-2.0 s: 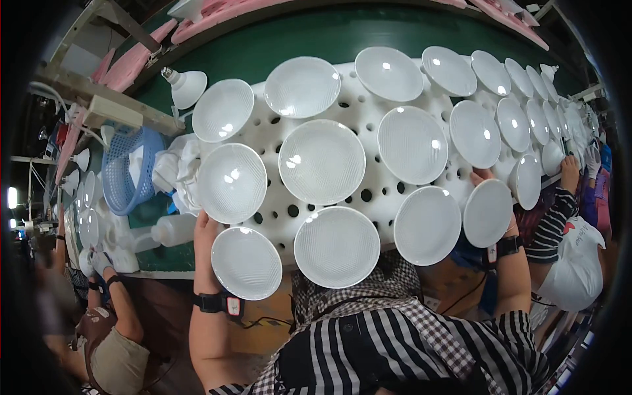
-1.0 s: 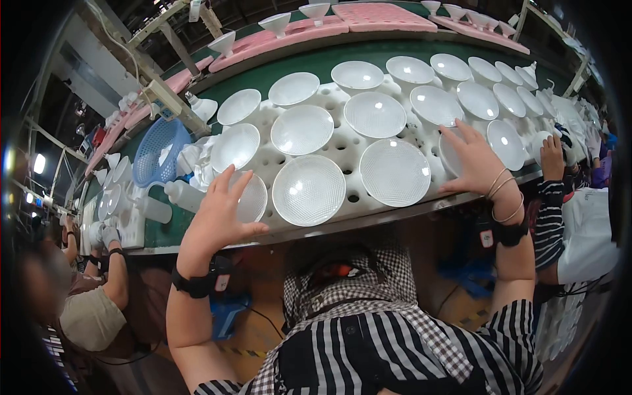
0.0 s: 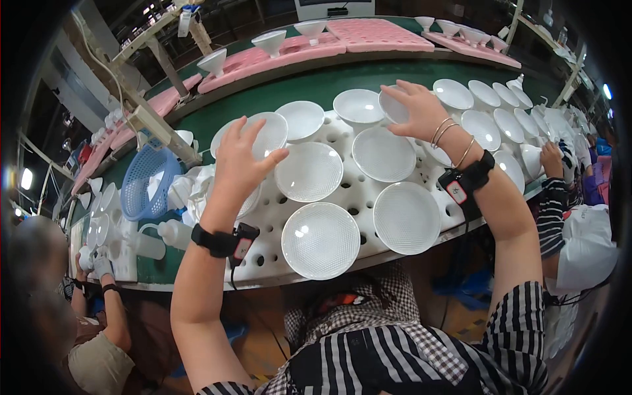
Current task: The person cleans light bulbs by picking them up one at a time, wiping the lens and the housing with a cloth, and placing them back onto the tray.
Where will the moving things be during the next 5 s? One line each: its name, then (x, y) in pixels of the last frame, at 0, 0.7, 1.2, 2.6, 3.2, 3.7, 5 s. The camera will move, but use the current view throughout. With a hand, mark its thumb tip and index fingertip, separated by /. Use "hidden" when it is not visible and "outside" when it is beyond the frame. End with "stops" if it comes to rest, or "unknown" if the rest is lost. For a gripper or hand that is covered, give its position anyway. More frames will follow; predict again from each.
white reflector light bulb: (320, 240) (324, 238) (234, 254) (168, 218) (296, 278) (293, 276) (301, 265)
white reflector light bulb: (407, 218) (399, 215) (356, 111) (341, 117) stops
left hand: (281, 154)/(260, 123) (342, 273)/(348, 221) (263, 296)/(224, 227) (169, 242)/(126, 201) (283, 315)/(280, 254) (259, 304)/(261, 283) (271, 274)/(272, 261)
right hand: (395, 129)/(385, 87) (393, 250)/(381, 196) (353, 149)/(341, 90) (434, 210)/(436, 187) (297, 316)/(292, 270) (293, 308)/(293, 269) (311, 295)/(314, 236)

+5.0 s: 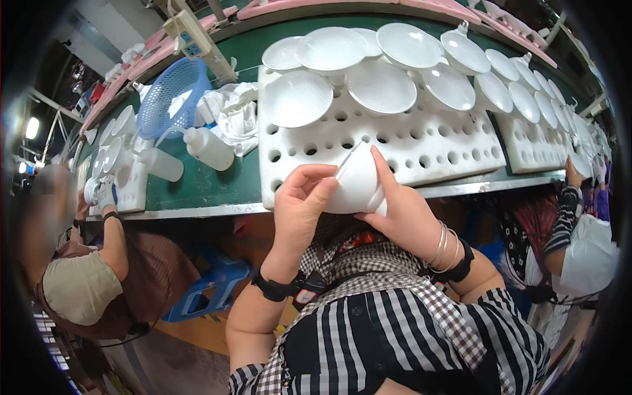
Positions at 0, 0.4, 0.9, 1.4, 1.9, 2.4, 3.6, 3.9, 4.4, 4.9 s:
white reflector light bulb: (355, 182) (372, 167) (395, 154) (386, 150) (388, 149) (387, 149) (387, 150) (387, 151) (355, 147) (347, 146)
small white wiping cloth: hidden hidden hidden hidden hidden (207, 109) (203, 76) (239, 130) (316, 142) (302, 133)
translucent squeeze bottle: (209, 149) (209, 149) (188, 165) stops
large crumpled white rag: (234, 115) (234, 115) (234, 115) (234, 115) (235, 117) (234, 123) (253, 131) stops
left hand: (329, 180)/(330, 167) (208, 153)/(181, 156) (197, 161)/(172, 158) (216, 121)/(208, 113) (211, 116)/(198, 113) (200, 109)/(196, 104) (187, 83)/(193, 60) (239, 138)/(241, 126) (327, 170)/(327, 136) (301, 159)/(304, 131)
right hand: (364, 217)/(378, 148) (374, 198)/(384, 141) (397, 182)/(408, 134) (388, 179)/(394, 135) (391, 177)/(395, 142) (392, 178)/(395, 142) (390, 178)/(395, 138) (391, 180)/(396, 136) (381, 179)/(381, 138) (374, 167)/(373, 136)

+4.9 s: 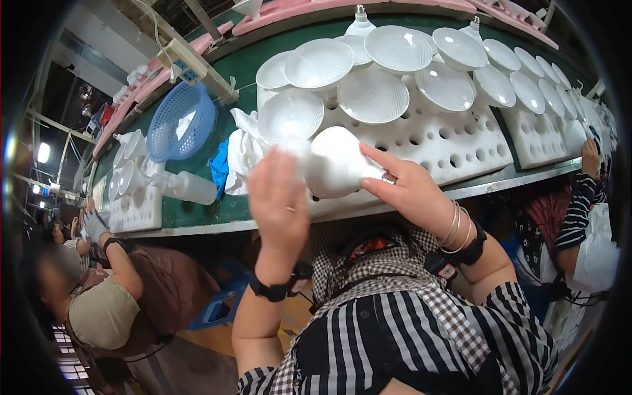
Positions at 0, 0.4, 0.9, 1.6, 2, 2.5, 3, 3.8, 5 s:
white reflector light bulb: (339, 163) (337, 164) (336, 179) (334, 162) (339, 167) (340, 170) (328, 173) (331, 168) (334, 166)
small white wiping cloth: (291, 156) (317, 177) (299, 159) (280, 173) (314, 174) (300, 165) (305, 173) (308, 183) (314, 184)
left hand: (293, 181)/(293, 155) (313, 196)/(321, 171) (290, 174)/(294, 153) (282, 188)/(270, 162) (335, 196)/(345, 173) (304, 181)/(308, 159) (307, 185)/(303, 159) (333, 190)/(317, 159) (339, 185)/(322, 160)
right hand: (365, 183)/(366, 150) (365, 188)/(361, 155) (372, 214)/(371, 182) (381, 199)/(380, 180) (367, 199)/(374, 173) (370, 195)/(375, 171) (333, 197)/(327, 176) (329, 171)/(311, 172) (334, 169)/(316, 163)

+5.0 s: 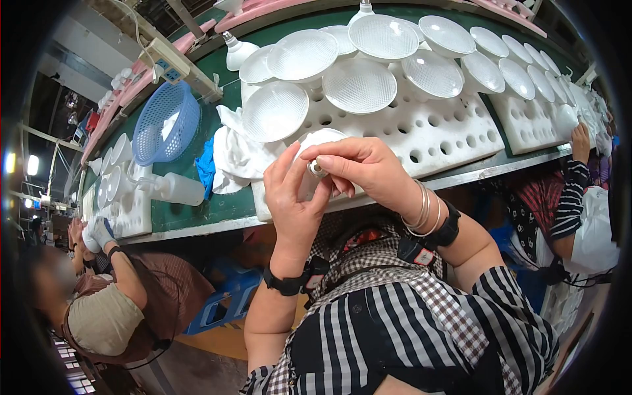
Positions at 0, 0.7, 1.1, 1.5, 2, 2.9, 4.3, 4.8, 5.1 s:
white reflector light bulb: (321, 158) (339, 191) (366, 169) (369, 175) (374, 204) (383, 166) (378, 151) (395, 149) (394, 153)
small white wiping cloth: (301, 178) (304, 162) (293, 184) (311, 193) (367, 199) (296, 173) (351, 146) (339, 151) (330, 173)
left hand: (327, 178)/(309, 153) (288, 193)/(286, 160) (291, 192)/(279, 165) (312, 203)/(308, 182) (343, 186)/(361, 158) (299, 189)/(297, 166) (330, 136)/(331, 114) (326, 167)/(328, 146) (336, 163)/(323, 137)
right hand: (321, 161)/(302, 157) (388, 194)/(345, 146) (411, 159)/(368, 128) (408, 163)/(375, 130) (417, 228)/(365, 140) (437, 135)/(363, 134) (435, 135)/(367, 133) (442, 128)/(385, 122) (439, 131)/(383, 128)

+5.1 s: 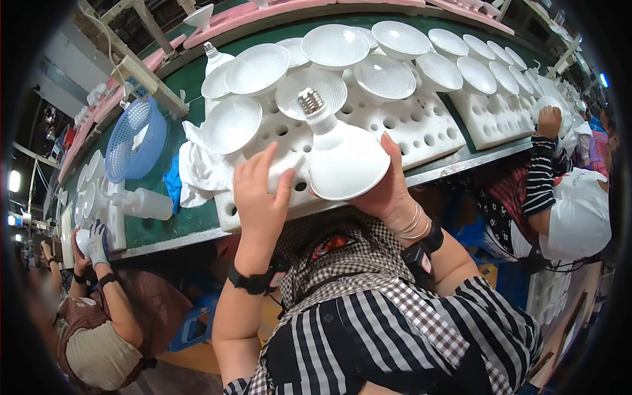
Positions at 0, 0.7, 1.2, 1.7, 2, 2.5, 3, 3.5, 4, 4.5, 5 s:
white reflector light bulb: (344, 156) (325, 164) (321, 192) (321, 192) (311, 206) (318, 194) (328, 233) (354, 163) (347, 184) (346, 185) (369, 170)
left hand: (288, 170)/(274, 146) (337, 231)/(354, 214) (280, 206)/(286, 190) (283, 217)/(289, 198) (285, 201)/(287, 175) (292, 219)/(282, 155) (289, 192)/(301, 164) (315, 195)/(290, 139) (305, 203)/(317, 177) (316, 196)/(321, 182) (339, 200)/(336, 170)
right hand: (387, 130)/(333, 133) (328, 195)/(314, 187) (332, 229)/(327, 183) (334, 223)/(333, 165) (343, 223)/(319, 167) (347, 212)/(329, 164) (353, 219)/(333, 223) (381, 162)/(319, 188) (374, 181)/(342, 211) (368, 189)/(351, 214) (377, 200)/(385, 147)

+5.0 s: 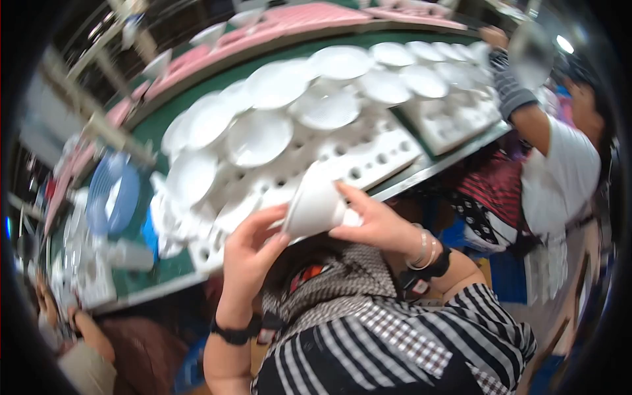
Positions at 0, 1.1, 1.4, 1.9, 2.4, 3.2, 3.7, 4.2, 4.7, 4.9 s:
white reflector light bulb: (316, 204) (423, 180) (416, 183) (403, 214) (402, 219) (478, 81) (532, 54) (527, 86) (523, 95) (521, 97)
left hand: (289, 238)/(282, 210) (417, 203)/(411, 182) (412, 197)/(408, 190) (406, 213)/(404, 200) (402, 216)/(404, 204) (327, 199)/(333, 193) (309, 203)/(315, 206) (358, 164)/(354, 170) (365, 142)/(360, 146) (364, 139)/(359, 143)
right hand: (331, 231)/(330, 178) (407, 211)/(411, 185) (398, 216)/(401, 190) (391, 229)/(391, 208) (387, 236)/(390, 216) (496, 86)/(499, 70) (539, 43)/(540, 51) (509, 129)/(504, 124) (528, 88)/(528, 90) (527, 90)/(528, 94)

